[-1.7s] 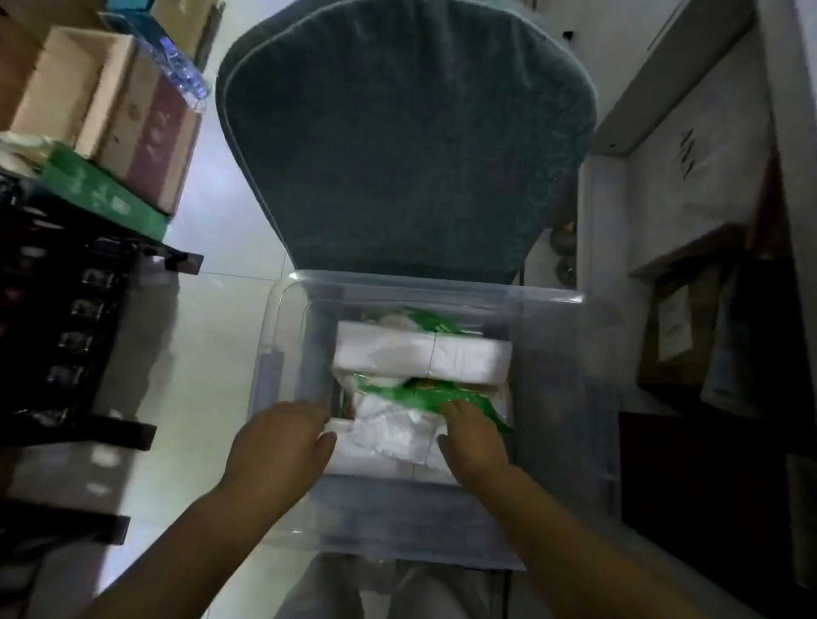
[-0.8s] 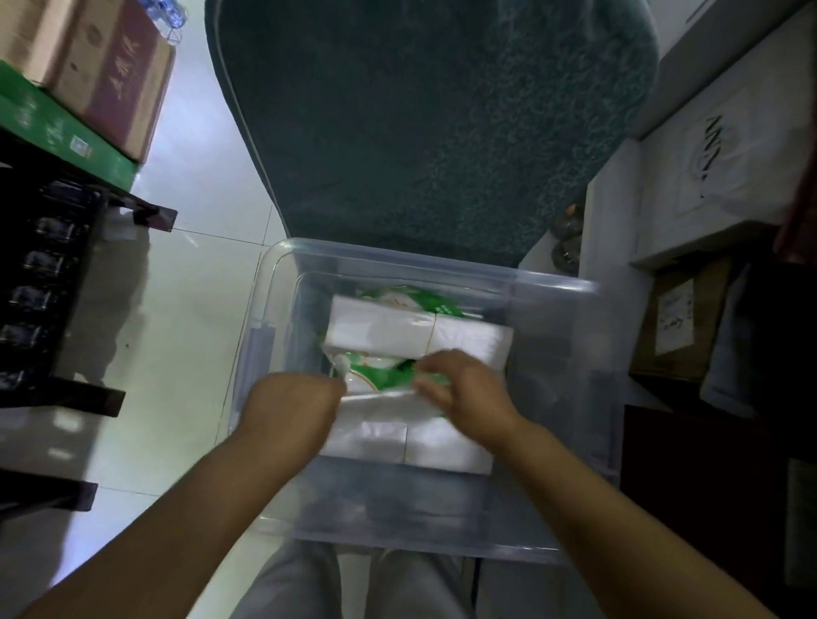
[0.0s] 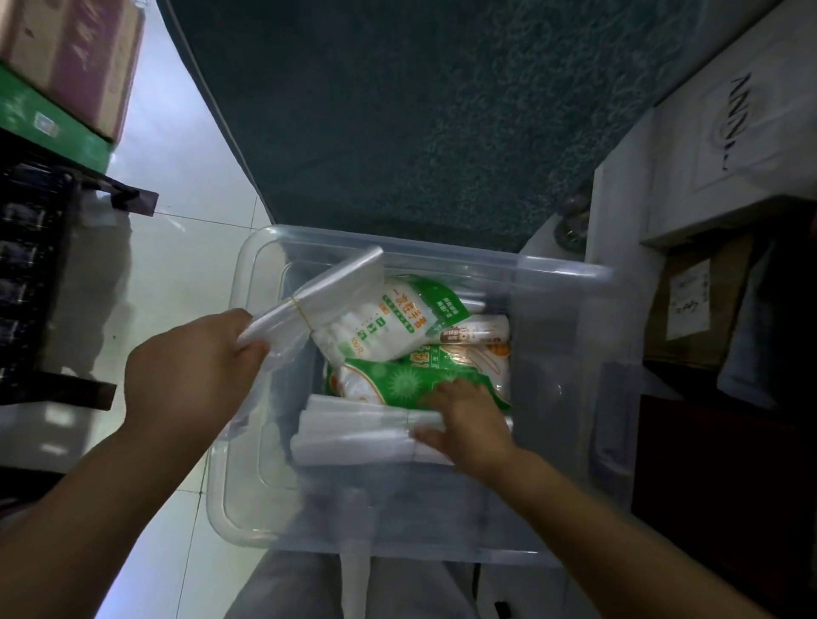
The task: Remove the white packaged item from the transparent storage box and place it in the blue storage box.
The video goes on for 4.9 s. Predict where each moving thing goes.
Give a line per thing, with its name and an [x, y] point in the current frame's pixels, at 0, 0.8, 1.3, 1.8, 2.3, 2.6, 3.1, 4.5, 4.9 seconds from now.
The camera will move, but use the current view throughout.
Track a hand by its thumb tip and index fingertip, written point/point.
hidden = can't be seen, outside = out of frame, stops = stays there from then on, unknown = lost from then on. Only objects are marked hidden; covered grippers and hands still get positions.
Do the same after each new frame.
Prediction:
small banded bundle of plastic bags: [313, 301] [340, 295] [349, 305] [328, 311] [316, 306] [320, 286] [550, 265] hidden outside
small banded bundle of plastic bags: [467, 299] [467, 299] [467, 299] [420, 305] [409, 314] [436, 321] hidden hidden hidden
green pack of disposable gloves: [393, 319] [460, 352] [445, 379] [433, 376] [433, 376] [433, 376] hidden hidden hidden
left hand: [257, 331]/[255, 343] [294, 321]/[287, 330] [296, 325]/[282, 338] [282, 340]/[278, 355] [267, 339]/[261, 359] [254, 324]/[251, 344] [511, 378]/[451, 398] unknown
right hand: [415, 432]/[423, 407] [485, 395]/[486, 392] [499, 365]/[527, 335] [444, 312]/[458, 304] [423, 330]/[433, 336] [455, 311]/[467, 312] outside unknown

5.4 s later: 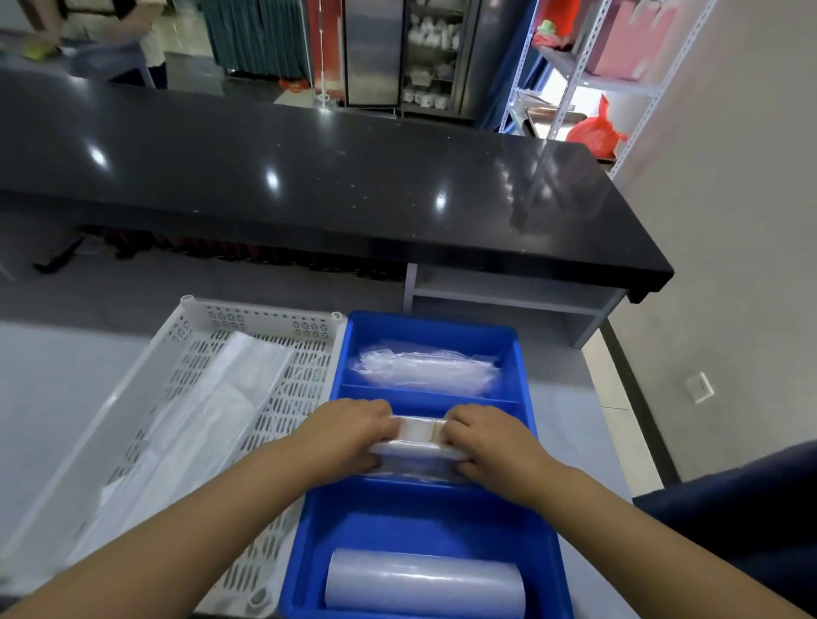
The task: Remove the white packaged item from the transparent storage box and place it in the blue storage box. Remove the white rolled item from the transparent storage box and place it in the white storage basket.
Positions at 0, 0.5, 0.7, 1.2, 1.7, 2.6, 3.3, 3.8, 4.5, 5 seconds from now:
small banded bundle of plastic bags: [419, 431] [395, 429] [403, 405] [467, 333] [457, 330] [401, 421] [432, 411] [442, 417] stops
small banded bundle of plastic bags: [419, 451] [396, 445] [404, 425] [459, 356] [450, 353] [424, 443] [436, 430] [444, 438] [444, 436] [469, 445]
flat stack of clear plastic bags: [415, 473] [415, 473] [415, 473] [438, 450] [451, 460] [439, 477] [437, 468] [437, 468] [437, 468] hidden
left hand: [382, 454]/[387, 440] [349, 452]/[347, 443] [366, 425]/[365, 395] [401, 424]/[408, 413] [444, 437]/[417, 442] [388, 536]/[406, 508] [398, 438]/[399, 424] [410, 453]/[407, 396] [410, 454]/[405, 408] [247, 477]/[237, 470]
right hand: [451, 458]/[448, 443] [438, 455]/[439, 439] [445, 434]/[453, 422] [478, 381]/[487, 358] [474, 376]/[479, 355] [439, 447]/[441, 436] [469, 466]/[475, 455] [473, 453]/[488, 414] [465, 445]/[478, 416] [352, 462]/[365, 461]

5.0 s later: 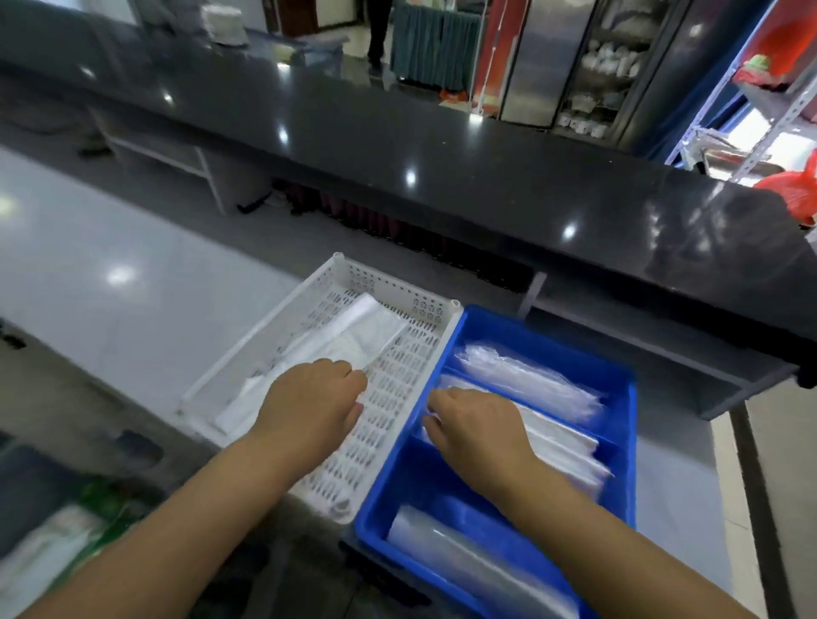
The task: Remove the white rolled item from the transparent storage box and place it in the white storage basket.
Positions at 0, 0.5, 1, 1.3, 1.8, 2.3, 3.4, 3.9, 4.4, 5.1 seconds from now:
long banded roll of white bags: hidden outside outside outside outside outside outside outside [127, 337] [317, 379]
long banded roll of white bags: hidden hidden hidden hidden hidden outside outside outside [302, 353] [428, 346]
left hand: [355, 408]/[349, 399] outside outside outside outside outside outside outside [165, 348]/[160, 360] [345, 371]/[335, 353]
right hand: [440, 431]/[453, 434] outside outside outside [27, 610]/[32, 606] outside outside outside [327, 321]/[338, 323] [446, 321]/[455, 330]

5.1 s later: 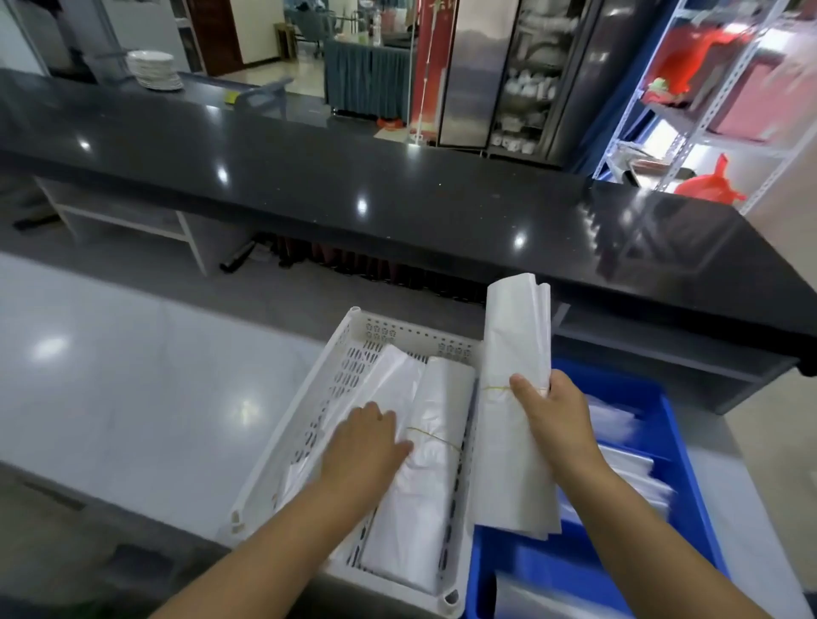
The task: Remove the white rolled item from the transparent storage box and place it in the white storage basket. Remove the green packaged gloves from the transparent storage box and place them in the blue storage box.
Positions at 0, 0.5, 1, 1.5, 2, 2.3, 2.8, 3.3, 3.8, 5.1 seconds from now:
long banded roll of white bags: [424, 466] [378, 447] [378, 447] [378, 447] [378, 447] [378, 447] hidden hidden hidden hidden
long banded roll of white bags: [514, 406] [496, 409] [481, 413] [433, 412] [341, 438] [342, 440] [359, 392] [359, 392] hidden hidden
loose stack of white plastic bags: [370, 408] [371, 436] [368, 444] [345, 402] [279, 371] [304, 375] [408, 458] [413, 458] [402, 444] [402, 444]
left hand: [408, 438]/[389, 418] [369, 438]/[348, 401] [367, 433]/[349, 404] [323, 379]/[332, 360] [272, 357]/[262, 331] [302, 358]/[292, 327] [377, 434]/[380, 393] [418, 513]/[427, 447] [272, 498]/[295, 462] outside
right hand: [515, 373]/[522, 380] [502, 379]/[510, 384] [489, 383]/[497, 386] [447, 387]/[462, 386] [365, 434]/[390, 398] [380, 422]/[380, 411] [478, 405]/[469, 400] [412, 401]/[413, 370] [350, 390]/[346, 367] outside

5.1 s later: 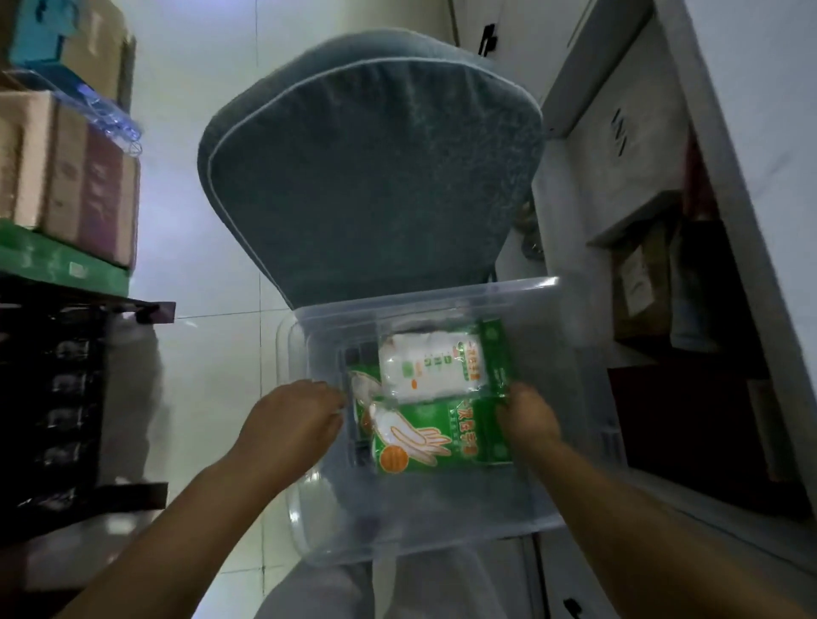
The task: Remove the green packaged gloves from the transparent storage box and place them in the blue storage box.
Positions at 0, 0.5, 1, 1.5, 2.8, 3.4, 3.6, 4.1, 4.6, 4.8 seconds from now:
green pack of disposable gloves: [440, 365] [439, 363] [473, 327] [369, 322] [583, 523] hidden hidden hidden hidden hidden
green pack of disposable gloves: [437, 434] [437, 434] [437, 434] [437, 434] [560, 508] outside hidden hidden hidden hidden
left hand: [336, 412]/[342, 408] [390, 405]/[395, 394] [436, 376]/[428, 344] [312, 341]/[316, 346] [621, 518]/[575, 535] unknown
right hand: [506, 404]/[508, 398] [492, 377]/[485, 378] [482, 339]/[468, 330] [471, 388]/[470, 397] [727, 566]/[780, 585] unknown

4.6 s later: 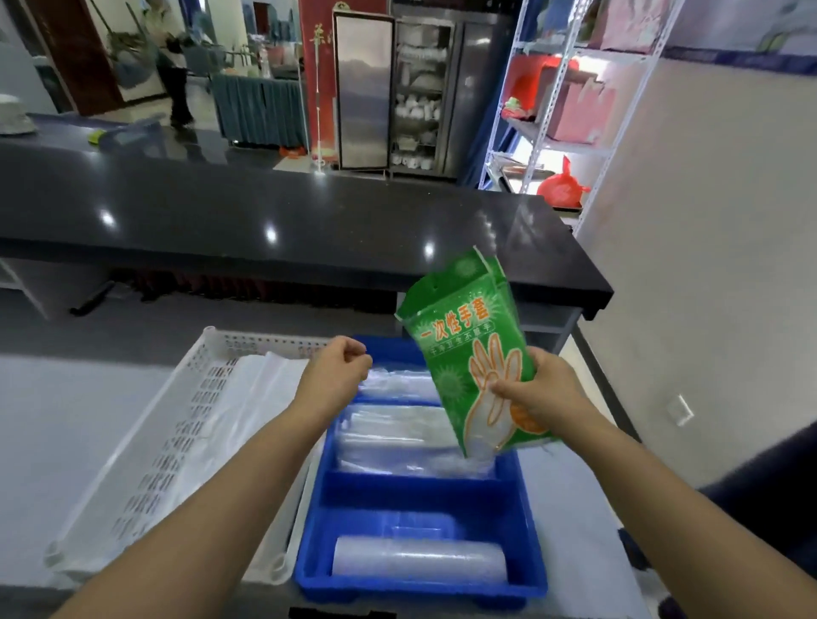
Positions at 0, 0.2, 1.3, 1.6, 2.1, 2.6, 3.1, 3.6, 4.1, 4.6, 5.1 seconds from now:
green pack of disposable gloves: [483, 345] [517, 334] [412, 302] [403, 345] [404, 349] [405, 348] [422, 326] stops
green pack of disposable gloves: [475, 364] [506, 353] [410, 320] [400, 367] [404, 370] [406, 366] [415, 350] stops
loose bunch of clear plastic gloves: [400, 384] [429, 385] [422, 409] [427, 438] [434, 439] [439, 432] [418, 363] [418, 384] [414, 384] [413, 386] [403, 382]
left hand: [366, 356]/[366, 352] [395, 370]/[400, 354] [364, 449]/[376, 421] [364, 492]/[374, 457] [385, 437]/[395, 430] [395, 427]/[404, 418] [393, 362]/[397, 356] [384, 387]/[396, 375] [372, 389]/[386, 368] [349, 402]/[361, 392] [312, 374]/[324, 368]
right hand: [487, 387]/[500, 369] [512, 371]/[524, 356] [446, 329]/[455, 314] [432, 365]/[429, 346] [427, 363]/[423, 336] [428, 358]/[426, 330] [438, 377]/[426, 351] [443, 390]/[434, 378] [445, 375]/[442, 363] [459, 380]/[436, 359] [434, 361]/[431, 369]

